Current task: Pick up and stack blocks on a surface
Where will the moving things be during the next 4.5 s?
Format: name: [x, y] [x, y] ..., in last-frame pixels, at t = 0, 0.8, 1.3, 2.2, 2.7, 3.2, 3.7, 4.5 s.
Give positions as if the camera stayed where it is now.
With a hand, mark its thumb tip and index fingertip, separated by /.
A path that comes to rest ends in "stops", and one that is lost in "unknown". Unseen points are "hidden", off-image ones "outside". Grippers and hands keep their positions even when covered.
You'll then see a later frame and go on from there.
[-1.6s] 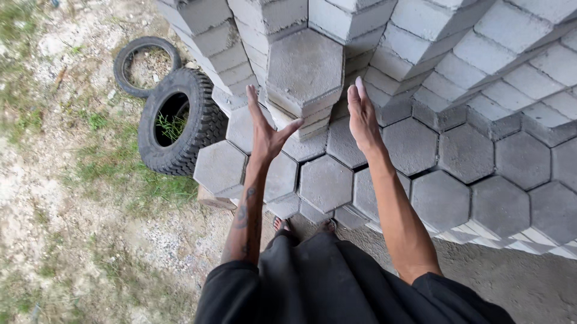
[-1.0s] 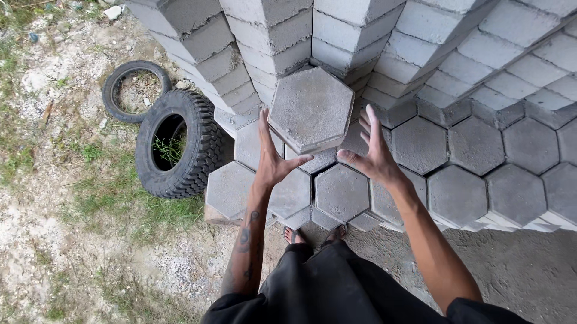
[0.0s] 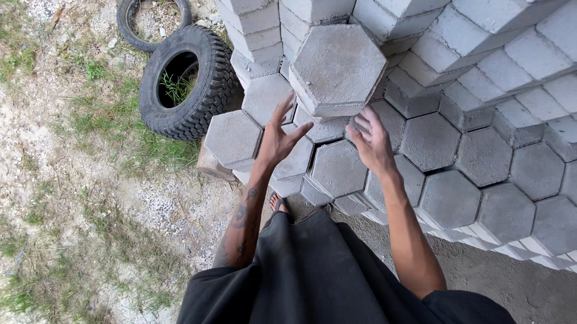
gray hexagonal concrete paver: [338, 67] [338, 67] [338, 67] [336, 67] [334, 67] [288, 132] [229, 234] [220, 273]
left hand: [314, 127]/[294, 93] [289, 138]/[298, 145] [298, 149]/[279, 130] [327, 116]/[283, 61] [326, 118]/[280, 59] [281, 179]/[240, 126] [211, 242]/[200, 249] [200, 282]/[206, 294]
right hand: [348, 126]/[364, 104] [334, 149]/[336, 140] [337, 138]/[370, 112] [338, 112]/[385, 68] [335, 118]/[404, 44] [296, 182]/[340, 107] [230, 229]/[241, 190] [203, 275]/[215, 247]

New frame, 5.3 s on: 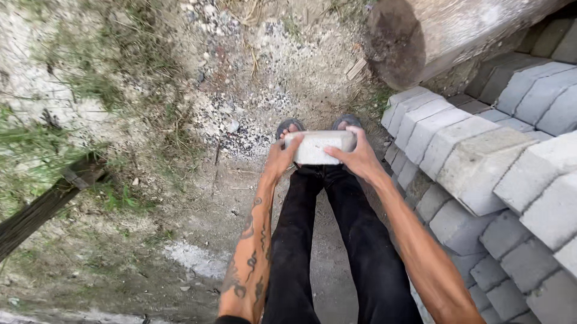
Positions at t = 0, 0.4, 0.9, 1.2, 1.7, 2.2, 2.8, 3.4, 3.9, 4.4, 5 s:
gray hexagonal concrete paver: [320, 147] [318, 70] [317, 71] [320, 59] stops
left hand: [309, 137]/[300, 144] [285, 62]/[289, 63] [300, 77]/[288, 71] [308, 144]/[306, 144] [355, 268]/[352, 259] outside unknown
right hand: [326, 148]/[347, 126] [315, 105]/[340, 75] [322, 108]/[337, 81] [337, 136]/[343, 130] [384, 299]/[385, 269] outside unknown

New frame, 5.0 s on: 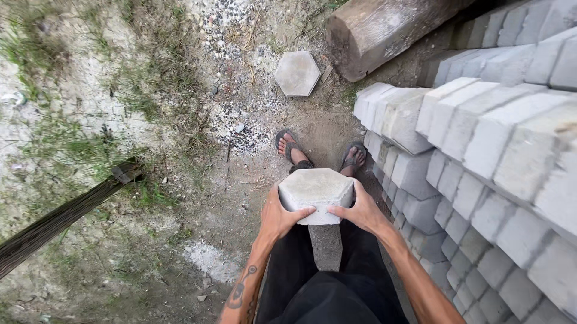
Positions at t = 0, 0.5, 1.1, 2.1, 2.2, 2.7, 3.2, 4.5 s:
gray hexagonal concrete paver: [316, 194] [298, 90] [297, 79] [300, 75] stops
left hand: [315, 211]/[280, 182] [297, 114]/[273, 85] [296, 98]/[270, 72] [373, 240]/[365, 215] [433, 274]/[428, 245] outside outside outside
right hand: [323, 209]/[347, 177] [302, 113]/[319, 80] [301, 99]/[320, 70] [382, 259]/[384, 230] [454, 307]/[453, 269] outside outside outside

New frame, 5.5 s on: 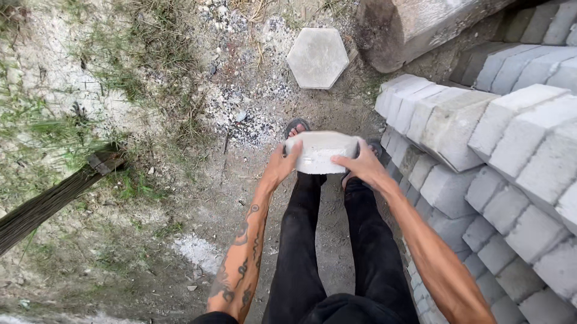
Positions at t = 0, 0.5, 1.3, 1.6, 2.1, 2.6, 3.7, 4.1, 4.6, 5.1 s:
gray hexagonal concrete paver: [322, 151] [319, 56] [321, 61] stops
gray hexagonal concrete paver: hidden hidden hidden hidden hidden outside outside outside outside [325, 190]
left hand: [306, 142]/[295, 147] [294, 53]/[288, 49] [306, 155]/[296, 156] [330, 192]/[323, 183] outside outside outside outside outside [323, 202]/[297, 173]
right hand: [327, 155]/[353, 136] [320, 94]/[355, 53] [332, 151]/[344, 137] [376, 223]/[380, 203] outside outside outside outside outside [332, 201]/[348, 169]

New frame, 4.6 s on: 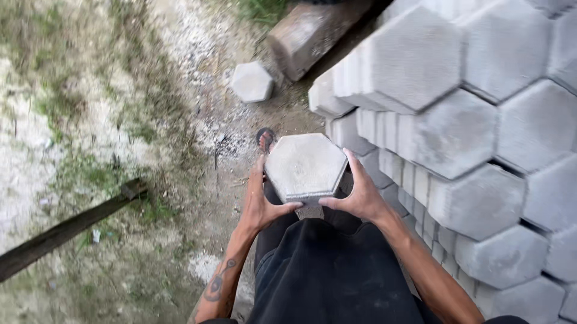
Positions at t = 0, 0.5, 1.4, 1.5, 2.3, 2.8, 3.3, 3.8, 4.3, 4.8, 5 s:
gray hexagonal concrete paver: [306, 167] [249, 133] [248, 81] stops
left hand: [301, 207]/[260, 153] [246, 137]/[236, 132] [247, 106]/[225, 81] [248, 109]/[222, 86] [306, 175]/[306, 174] [421, 191]/[419, 171] [475, 171]/[503, 138] [479, 223]/[502, 214] [476, 146]/[506, 134] [482, 151]/[510, 140] [481, 151]/[509, 140]
right hand: [321, 205]/[345, 148] [251, 135]/[265, 122] [257, 101]/[256, 78] [256, 105]/[260, 77] [334, 184]/[336, 179] [444, 264]/[443, 252] [452, 249]/[446, 238] [465, 255]/[462, 246] [504, 203]/[538, 207] [471, 220]/[508, 226] [478, 250]/[478, 273]

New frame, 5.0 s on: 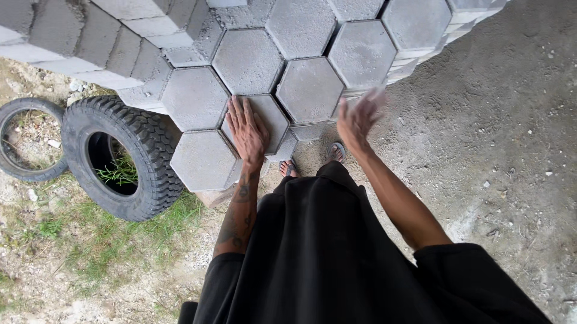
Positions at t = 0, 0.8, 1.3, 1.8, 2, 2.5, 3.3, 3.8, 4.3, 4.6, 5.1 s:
left hand: [256, 116]/[246, 100] [285, 102]/[271, 86] [331, 80]/[320, 64] [329, 82]/[321, 61] [328, 81]/[320, 61] [405, 47]/[382, 23] [404, 5]/outside [398, 4]/outside [403, 3]/outside outside outside
right hand: [342, 98]/[369, 88] [337, 86]/[349, 56] [389, 55]/[404, 29] [439, 33]/[463, 17] [423, 26]/[447, 2] [421, 17]/outside outside outside outside outside outside

